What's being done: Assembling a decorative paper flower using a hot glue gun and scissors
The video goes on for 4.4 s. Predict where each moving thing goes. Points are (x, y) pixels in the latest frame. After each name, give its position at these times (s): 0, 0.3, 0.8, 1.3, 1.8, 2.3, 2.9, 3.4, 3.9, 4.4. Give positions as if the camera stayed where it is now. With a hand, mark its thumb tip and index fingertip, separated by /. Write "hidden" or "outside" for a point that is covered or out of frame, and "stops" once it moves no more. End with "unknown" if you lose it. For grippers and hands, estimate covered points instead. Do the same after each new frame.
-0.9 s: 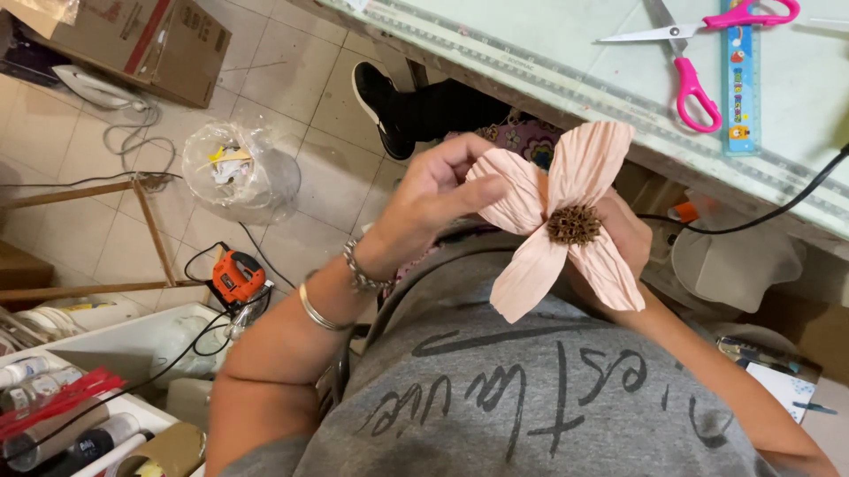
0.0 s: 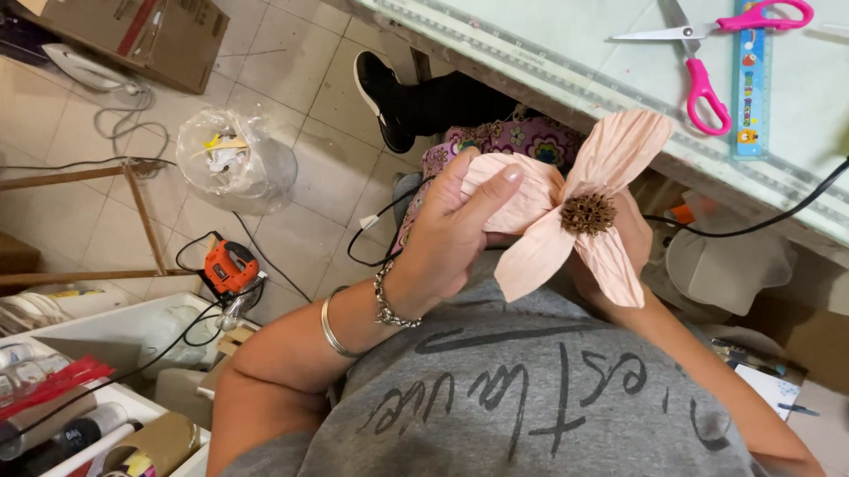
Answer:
pink paper flower with brown center: (581, 213) (585, 213) (589, 218) (597, 218) (590, 220) (594, 210) (583, 209) (564, 205) (549, 190) (537, 201)
left hand: (519, 164)/(506, 179) (521, 174)/(506, 190) (523, 201)/(536, 185) (519, 195)/(534, 175) (526, 184)/(533, 182) (533, 208)/(516, 209) (505, 184)/(499, 186) (469, 163)/(500, 161) (499, 219)/(494, 185) (508, 216)/(502, 203)
right hand: (563, 217)/(576, 197) (561, 210)/(575, 207) (567, 209)/(578, 208) (572, 206)/(582, 216) (575, 199)/(572, 221) (570, 207)/(583, 203) (563, 218)/(576, 202) (549, 215)/(557, 203) (543, 201)/(556, 187) (539, 214)/(533, 188)

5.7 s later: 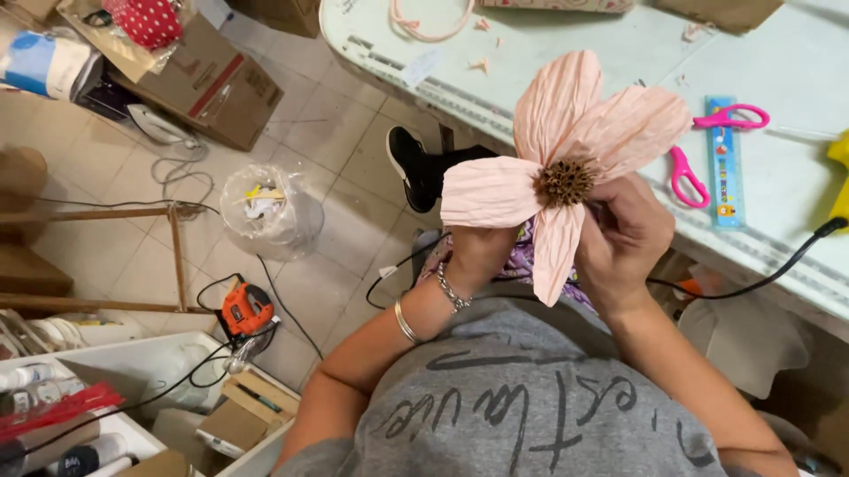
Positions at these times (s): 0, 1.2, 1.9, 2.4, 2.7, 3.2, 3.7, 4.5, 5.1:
pink paper flower with brown center: (561, 180) (549, 117) (568, 148) (584, 186) (587, 195) (585, 165) (578, 183) (555, 255) (562, 290)
left hand: (529, 198)/(526, 190) (534, 174)/(550, 163) (539, 189)/(545, 179) (540, 227)/(541, 198) (547, 229)/(561, 199) (550, 207)/(551, 188) (539, 226)/(547, 202) (515, 249)/(528, 232) (528, 285)/(534, 267)
right hand: (560, 192)/(571, 202) (694, 222)/(654, 232) (600, 184)/(600, 172) (619, 212)/(647, 163) (603, 216)/(609, 204) (576, 201)/(588, 188) (585, 218)/(595, 190) (596, 258)/(582, 236) (597, 265)/(607, 257)

